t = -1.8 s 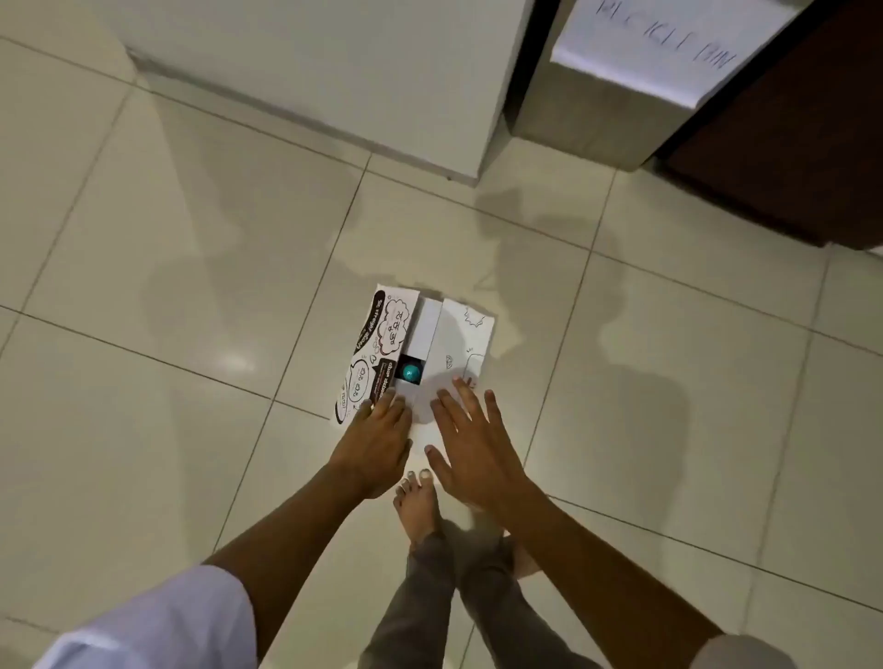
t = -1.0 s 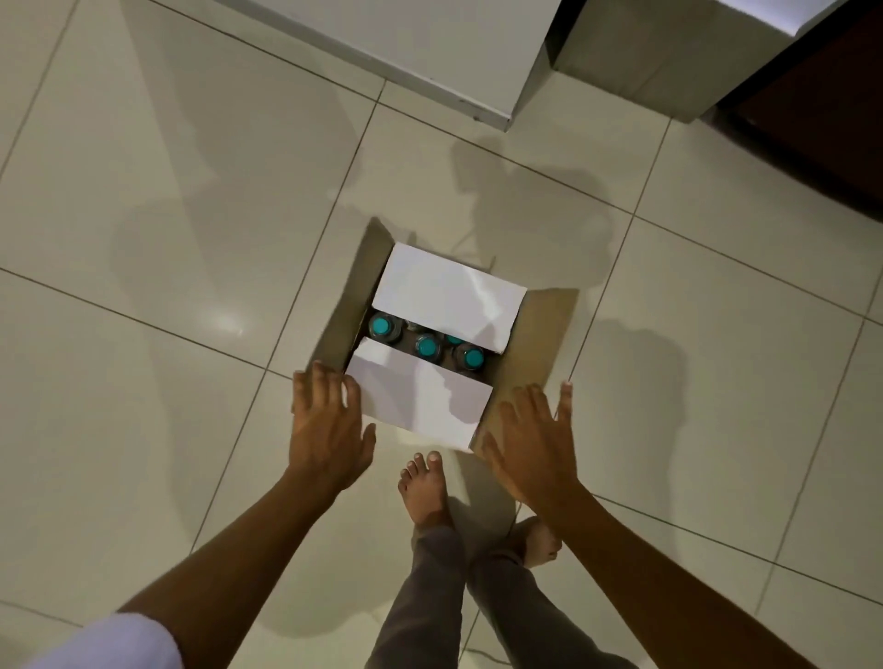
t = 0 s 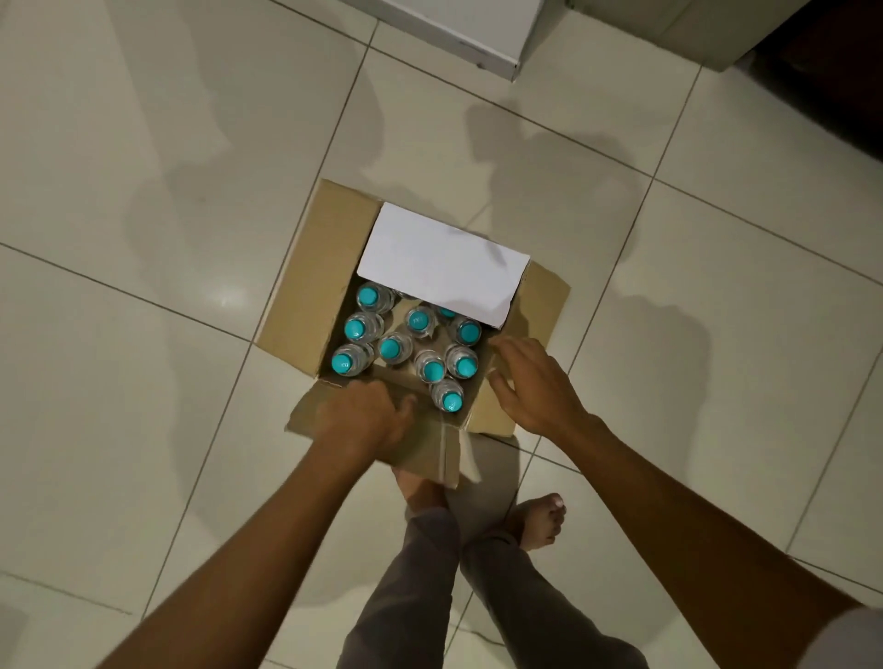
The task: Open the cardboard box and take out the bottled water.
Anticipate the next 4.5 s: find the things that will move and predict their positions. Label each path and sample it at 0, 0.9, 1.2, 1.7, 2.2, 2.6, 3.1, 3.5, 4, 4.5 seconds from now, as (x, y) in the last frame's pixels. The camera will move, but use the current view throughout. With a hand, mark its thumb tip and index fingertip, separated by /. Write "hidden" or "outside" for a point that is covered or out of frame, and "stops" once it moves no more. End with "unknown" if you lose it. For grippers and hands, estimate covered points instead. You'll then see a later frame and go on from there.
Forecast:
cardboard box: (418, 331) (419, 315) (420, 313) (414, 333) stops
teal-capped water bottle: hidden (464, 259) (464, 259) (464, 259) (464, 259) (466, 261) (474, 271) (542, 196) (602, 183) (611, 164)
teal-capped water bottle: hidden (496, 274) (496, 274) (496, 274) (496, 274) (498, 275) (509, 283) (594, 254) (651, 203) (656, 201)
left hand: (410, 387)/(382, 398) (425, 370)/(395, 328) (447, 353)/(417, 288) (476, 349)/(454, 280) (470, 274)/(463, 233) (474, 271)/(474, 245) (489, 271)/(481, 262) (577, 183)/(559, 155) (631, 178)/(617, 158) (644, 148)/(632, 126)
right hand: (491, 370)/(491, 338) (505, 278)/(525, 232) (496, 267)/(512, 237) (527, 278)/(536, 228) (512, 278)/(504, 263) (498, 292)/(499, 266) (505, 285)/(505, 263) (606, 222)/(610, 192) (654, 181)/(676, 162) (664, 175)/(683, 157)

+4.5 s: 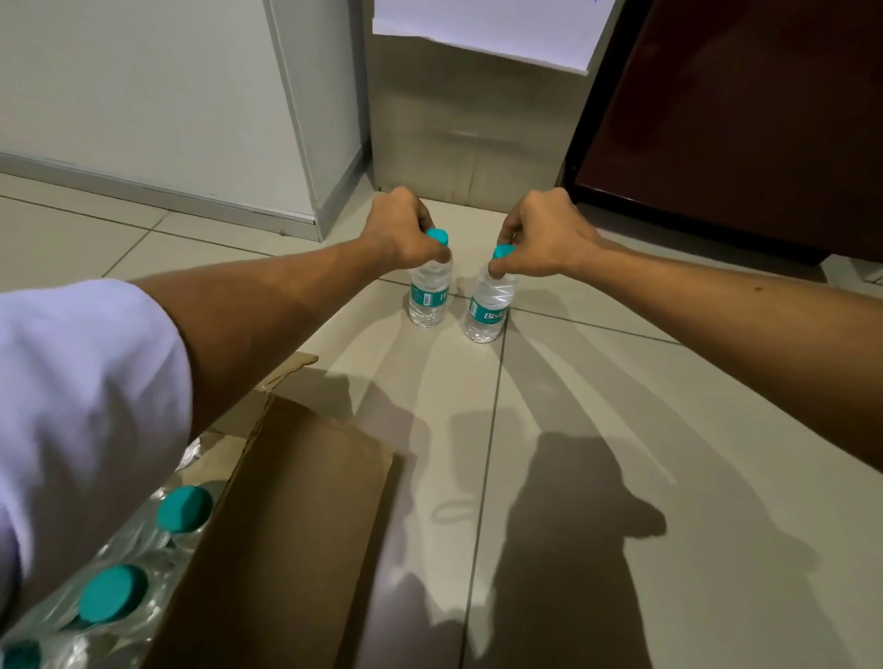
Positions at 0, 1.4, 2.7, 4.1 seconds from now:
teal-capped water bottle: (430, 281) (432, 261) stops
teal-capped water bottle: (490, 298) (489, 275) stops
teal-capped water bottle: hidden (110, 537) (407, 326) (427, 321)
teal-capped water bottle: hidden (200, 519) (483, 326) (477, 346)
left hand: (452, 245)/(432, 230) (73, 569)/(79, 518) (436, 288)/(402, 280) (408, 278)/(379, 252)
right hand: (487, 268)/(504, 248) (141, 581)/(166, 514) (470, 295)/(490, 281) (453, 290)/(490, 258)

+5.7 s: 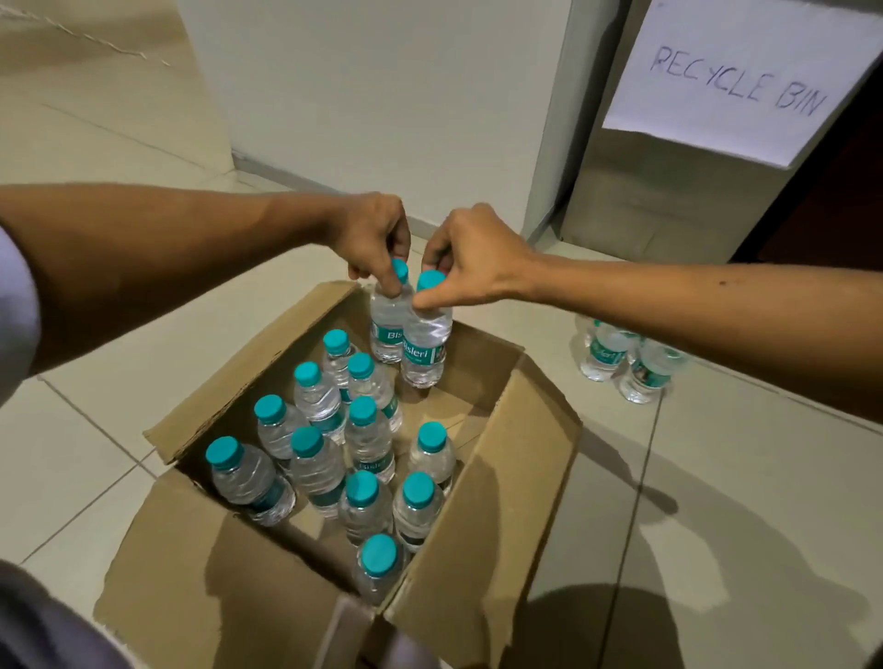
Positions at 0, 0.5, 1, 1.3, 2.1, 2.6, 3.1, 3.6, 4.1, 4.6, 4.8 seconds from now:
teal-capped water bottle: (390, 313) (612, 303) (626, 377) (624, 379) (627, 368) stops
teal-capped water bottle: (426, 332) (649, 303) (660, 384) (656, 395) (661, 392) (660, 401) stops
teal-capped water bottle: (374, 388) (374, 388) (374, 388) (374, 388) (374, 388) (374, 388) (374, 388) (373, 394) (411, 362) (578, 307) (622, 357)
teal-capped water bottle: (433, 457) (433, 457) (433, 457) (433, 457) (433, 457) (433, 457) (433, 457) (430, 454) (476, 379) (654, 333) (673, 383)
left hand: (396, 293)/(393, 277) (597, 257)/(576, 244) (624, 365)/(614, 342) (630, 368)/(624, 335) (622, 341)/(615, 310) (472, 325)/(470, 288) (354, 373)/(368, 338) (361, 390)/(376, 370) (427, 340)/(418, 313) (586, 243)/(568, 236) (625, 305)/(610, 293)
right hand: (410, 296)/(430, 283) (640, 246)/(658, 246) (655, 359)/(679, 345) (649, 371)/(655, 349) (655, 354)/(673, 329) (514, 354)/(518, 324) (406, 445)/(400, 409) (419, 461)/(413, 434) (467, 352)/(461, 332) (644, 287)/(635, 274) (667, 350)/(655, 328)

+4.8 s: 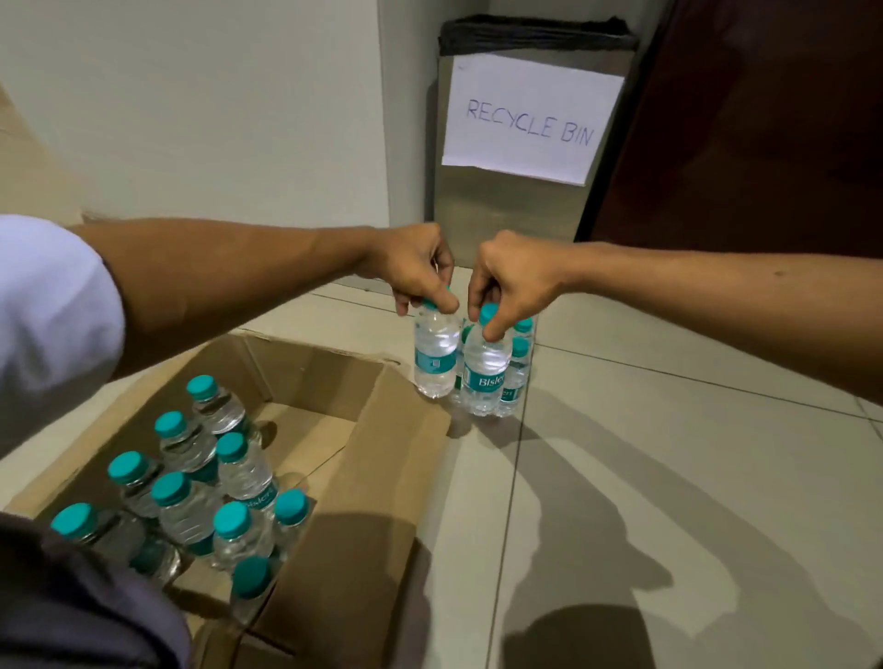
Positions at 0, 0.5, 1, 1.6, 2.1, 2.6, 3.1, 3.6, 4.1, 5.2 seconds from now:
teal-capped water bottle: (436, 349) (466, 386) (469, 384) (437, 387) stops
teal-capped water bottle: (484, 363) (508, 402) (506, 395) (475, 401) stops
teal-capped water bottle: (246, 470) (246, 470) (246, 470) (246, 470) (246, 470) (259, 468) (276, 370) (420, 351) (440, 422) (447, 426)
teal-capped water bottle: (292, 520) (292, 520) (292, 520) (292, 520) (292, 520) (291, 521) (307, 394) (495, 415) (501, 451) (486, 434)
left hand: (449, 307)/(436, 299) (475, 371)/(466, 355) (480, 375)/(471, 359) (398, 358)/(384, 332) (243, 467)/(251, 432) (242, 470)/(257, 443) (285, 347)/(289, 331) (455, 324)/(448, 313) (459, 402)/(451, 382) (460, 404)/(461, 375)
right hand: (480, 338)/(472, 322) (507, 391)/(501, 372) (505, 388)/(504, 368) (423, 367)/(434, 344) (265, 494)/(272, 465) (268, 525)/(278, 500) (306, 357)/(303, 337) (500, 387)/(499, 367) (506, 432)/(502, 412) (479, 414)/(489, 385)

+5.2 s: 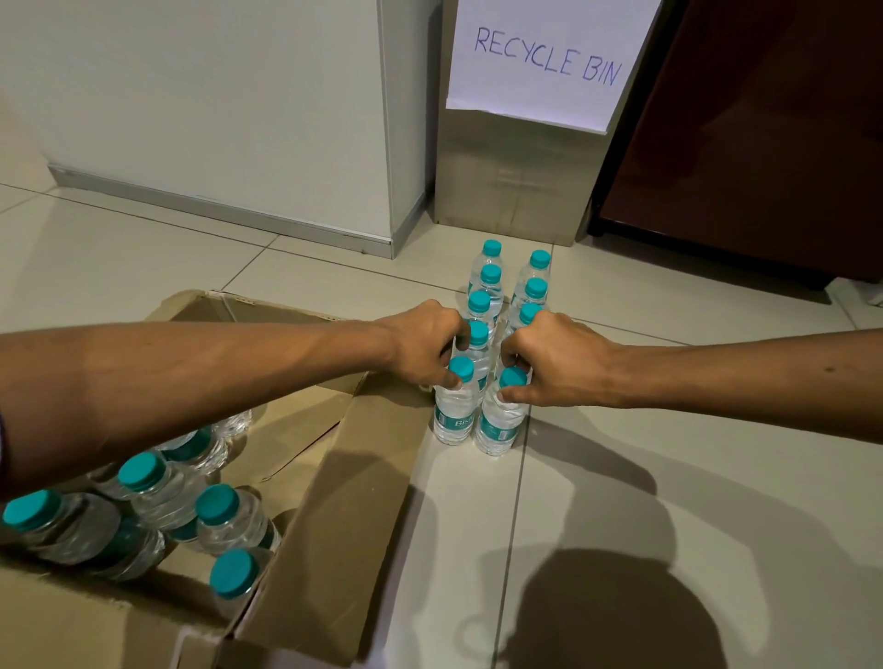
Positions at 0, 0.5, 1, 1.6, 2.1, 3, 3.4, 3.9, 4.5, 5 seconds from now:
teal-capped water bottle: (457, 403) (395, 428) stops
teal-capped water bottle: (502, 412) (456, 427) stops
teal-capped water bottle: (168, 494) (168, 494) (170, 508) (167, 428) (331, 325) (431, 449) (436, 453) (435, 454) (427, 458) (427, 458)
teal-capped water bottle: (235, 521) (235, 521) (235, 521) (214, 493) (367, 354) (474, 471) (490, 465) stops
left hand: (469, 378)/(470, 346) (334, 346)/(332, 319) (151, 509)/(177, 461) (166, 440)/(183, 410) (359, 290)/(375, 267) (453, 437)/(459, 404) (449, 439)/(458, 412) (452, 428)/(458, 400) (252, 403)/(265, 374) (119, 405)/(129, 366)
right hand: (491, 389)/(502, 357) (351, 361)/(386, 333) (153, 534)/(179, 484) (162, 486)/(184, 455) (323, 292)/(328, 277) (472, 458)/(473, 436) (488, 453)/(486, 423) (482, 451)/(494, 408) (256, 461)/(279, 418) (160, 377)/(165, 339)

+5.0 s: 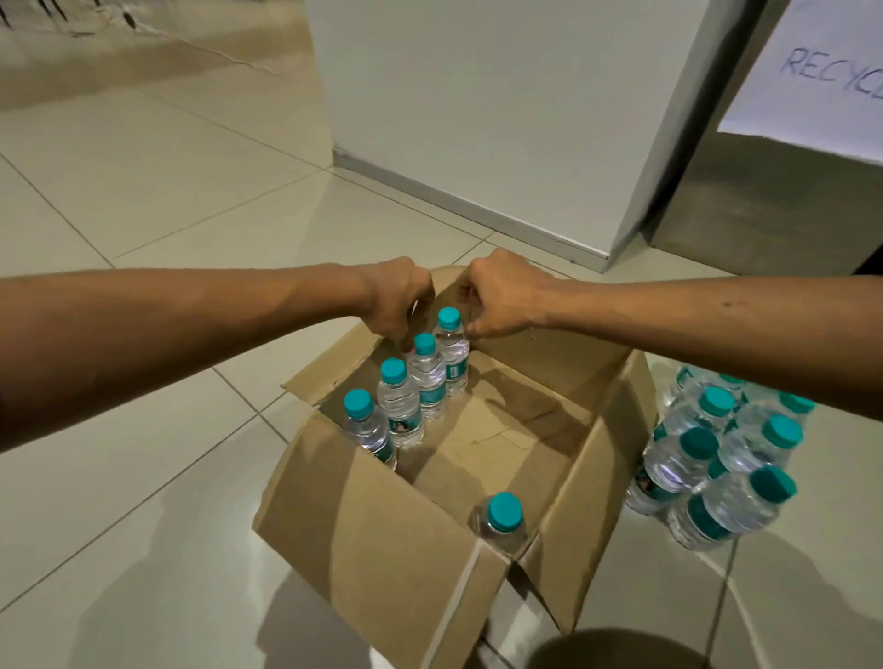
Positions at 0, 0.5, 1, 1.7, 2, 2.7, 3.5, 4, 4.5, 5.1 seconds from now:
teal-capped water bottle: (429, 375) (431, 377) (526, 332) (777, 460) (722, 487) (662, 518) (657, 517) stops
teal-capped water bottle: (453, 349) (457, 351) (576, 299) outside (828, 516) (722, 552) (716, 557) stops
teal-capped water bottle: (368, 426) (368, 426) (368, 426) (368, 426) (368, 426) (368, 426) (368, 426) (368, 426) (369, 426) (389, 420)
teal-capped water bottle: (400, 401) (400, 401) (400, 401) (400, 401) (400, 401) (400, 401) (400, 401) (400, 401) (400, 401) (433, 388)
left hand: (421, 345)/(426, 316) (438, 366)/(442, 341) (545, 286)/(545, 273) (803, 429)/(815, 399) (744, 476)/(759, 448) (689, 525)/(707, 488) (684, 517)/(689, 476) (526, 394)/(531, 349) (369, 426)/(367, 394) (401, 408)/(397, 382)
right hand: (453, 331)/(459, 301) (448, 335)/(448, 316) (561, 261)/(569, 251) outside (844, 479)/(871, 462) (756, 555)/(767, 531) (727, 548)/(750, 506) (564, 445)/(591, 412) (403, 389)/(402, 360) (422, 370)/(432, 352)

